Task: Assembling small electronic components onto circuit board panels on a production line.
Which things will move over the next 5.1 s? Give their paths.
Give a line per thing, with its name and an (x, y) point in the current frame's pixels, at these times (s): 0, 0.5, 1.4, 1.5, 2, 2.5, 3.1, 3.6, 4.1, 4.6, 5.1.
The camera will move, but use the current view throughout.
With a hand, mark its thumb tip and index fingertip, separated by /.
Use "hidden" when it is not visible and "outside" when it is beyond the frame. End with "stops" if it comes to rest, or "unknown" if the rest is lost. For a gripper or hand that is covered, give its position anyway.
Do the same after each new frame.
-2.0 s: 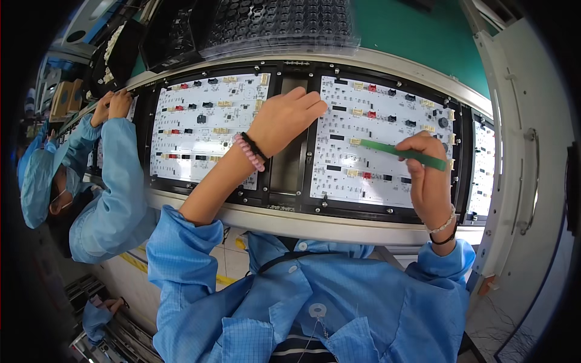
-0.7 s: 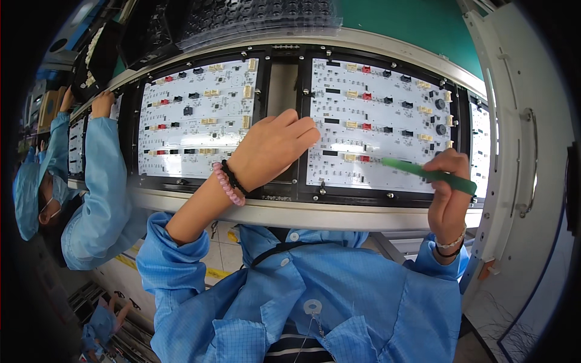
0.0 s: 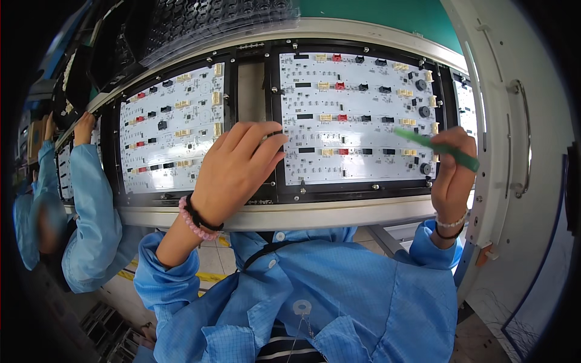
green plastic stick: (438, 147) (463, 180) (408, 175) (410, 181) (412, 181) outside outside (198, 42) (219, 75) stops
small black capacitor: hidden hidden hidden hidden hidden hidden hidden hidden hidden (135, 64) (140, 75)
left hand: (274, 154)/(283, 138) (229, 148)/(232, 131) (362, 52)/(387, 42) (364, 50)/(387, 39) (372, 50)/(386, 37) (126, 33)/(122, 32) (124, 50)/(125, 44) (118, 50)/(119, 47) (117, 44)/(120, 38) (141, 69)/(143, 58) (145, 80)/(147, 66)
right hand: (439, 146)/(431, 143) (435, 164)/(436, 160) (396, 177)/(397, 167) (400, 181)/(399, 172) (396, 173)/(394, 159) outside outside (192, 60)/(193, 47) (213, 85)/(205, 75) (217, 82)/(203, 76) (214, 85)/(199, 78)

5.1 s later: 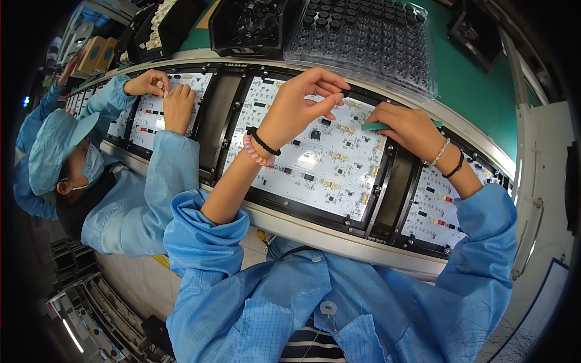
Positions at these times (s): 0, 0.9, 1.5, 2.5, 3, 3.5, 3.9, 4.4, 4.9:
green plastic stick: (390, 125) (390, 89) (391, 15) (386, 154) (383, 152) (374, 8) (375, 8) (386, 32) (386, 46)
small black capacitor: (346, 93) (341, 94) (362, 113) (360, 119) stops
left hand: (341, 97)/(344, 84) (337, 99)/(341, 88) (356, 120)/(357, 112) (240, 32)/(237, 28) (240, 27)/(233, 26) (281, 48)/(292, 37) (345, 136)/(351, 128) (352, 145)/(353, 135) (360, 150)/(363, 132)
right hand: (381, 134)/(373, 121) (387, 93)/(380, 77) (394, 21)/(395, 11) (372, 162)/(370, 146) (370, 160)/(368, 145) (377, 15)/(379, 5) (373, 10)/(378, 2) (383, 41)/(389, 27) (384, 55)/(388, 39)

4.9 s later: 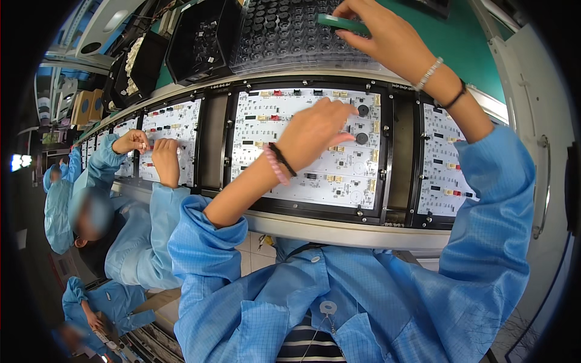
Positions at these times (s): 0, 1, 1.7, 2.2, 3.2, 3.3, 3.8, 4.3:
green plastic stick: (347, 25) (379, 167) (377, 169) hidden hidden hidden (386, 177) (375, 201)
small black capacitor: hidden hidden hidden (322, 125) (348, 159) (343, 161) stops
left hand: (353, 138)/(351, 119) (204, 45)/(200, 45) (245, 53)/(248, 54) (319, 133)/(323, 121) (346, 161)/(346, 150) (330, 141)/(333, 129) (191, 51)/(189, 45) (186, 48)/(185, 46)
right hand: (348, 35)/(347, 17) (373, 176)/(368, 160) (374, 172)/(365, 162) (341, 1)/outside outside outside (369, 189)/(374, 167) (366, 202)/(364, 189)

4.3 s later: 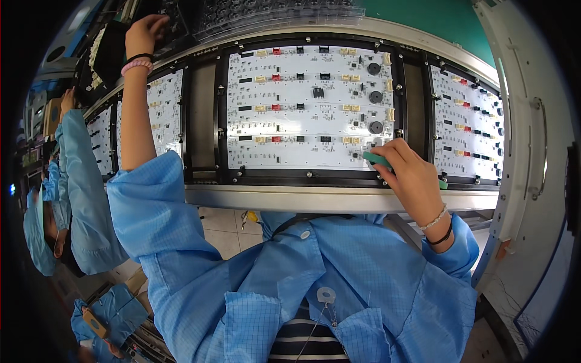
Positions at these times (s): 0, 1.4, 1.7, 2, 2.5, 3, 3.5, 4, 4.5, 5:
green plastic stick: (390, 165) (403, 145) (414, 142) (409, 143) (404, 139) (405, 138) (465, 142) (438, 152) (440, 126) (417, 131)
left hand: (166, 23)/(164, 22) (355, 159)/(356, 147) (356, 155)/(359, 141) (357, 154)/(363, 137) (318, 100)/(318, 93) (320, 109)/(321, 101) (321, 111)/(326, 95) (320, 148)/(327, 125) (332, 165)/(342, 151) (276, 154)/(283, 141)
right hand: (380, 167)/(378, 153) (398, 152)/(390, 133) (412, 147)/(404, 130) (406, 148)/(397, 130) (402, 142)/(390, 126) (404, 142)/(394, 126) (486, 137)/(464, 118) (442, 148)/(433, 143) (426, 124)/(434, 119) (410, 140)/(416, 131)

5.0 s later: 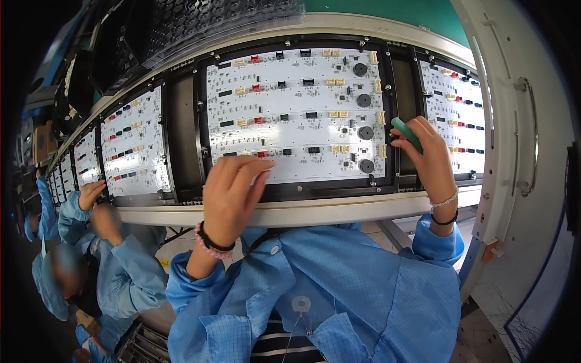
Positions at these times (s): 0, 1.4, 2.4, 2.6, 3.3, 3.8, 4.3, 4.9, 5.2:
green plastic stick: (407, 133) (411, 84) (464, 115) (453, 151) (423, 153) (427, 114) (430, 72) (409, 48) (384, 45)
left hand: (265, 175)/(270, 164) (210, 133)/(210, 124) (208, 158)/(210, 145) (210, 155)/(210, 144) (208, 167)/(206, 147) (208, 167)/(210, 151) (207, 165)/(210, 151) (210, 167)/(213, 155) (215, 173)/(220, 161)
right hand: (399, 143)/(406, 134) (399, 92)/(406, 85) (445, 114)/(436, 105) (473, 140)/(454, 127) (419, 146)/(416, 141) (429, 103)/(425, 104) (429, 58)/(427, 60) (412, 37)/(416, 33) (382, 41)/(387, 40)

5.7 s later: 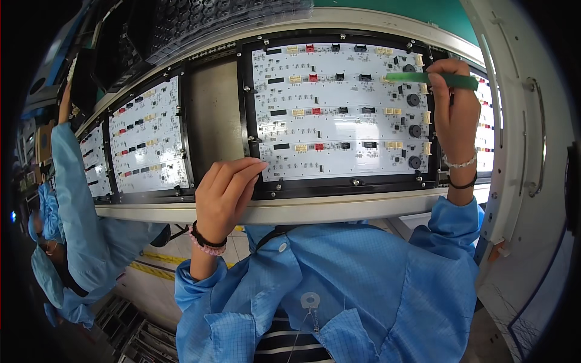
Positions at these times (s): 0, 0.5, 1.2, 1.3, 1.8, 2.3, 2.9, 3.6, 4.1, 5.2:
green plastic stick: (432, 79) (447, 101) (454, 135) (453, 138) (446, 164) (439, 128) (429, 105) (407, 53) (400, 73) (397, 161)
left hand: (249, 174)/(261, 163) (298, 95)/(318, 71) (349, 35)/(355, 29) (354, 45)/(353, 36) (359, 189)/(358, 175) (364, 188)/(366, 166) (326, 216)/(334, 206) stops
right hand: (431, 69)/(431, 67) (451, 96)/(449, 93) (465, 134)/(462, 129) (463, 137)/(461, 131) (440, 157)/(442, 154) (437, 120)/(440, 118) (418, 100)/(428, 96) (403, 51)/(406, 45) (393, 70)/(399, 64) (399, 163)/(405, 148)

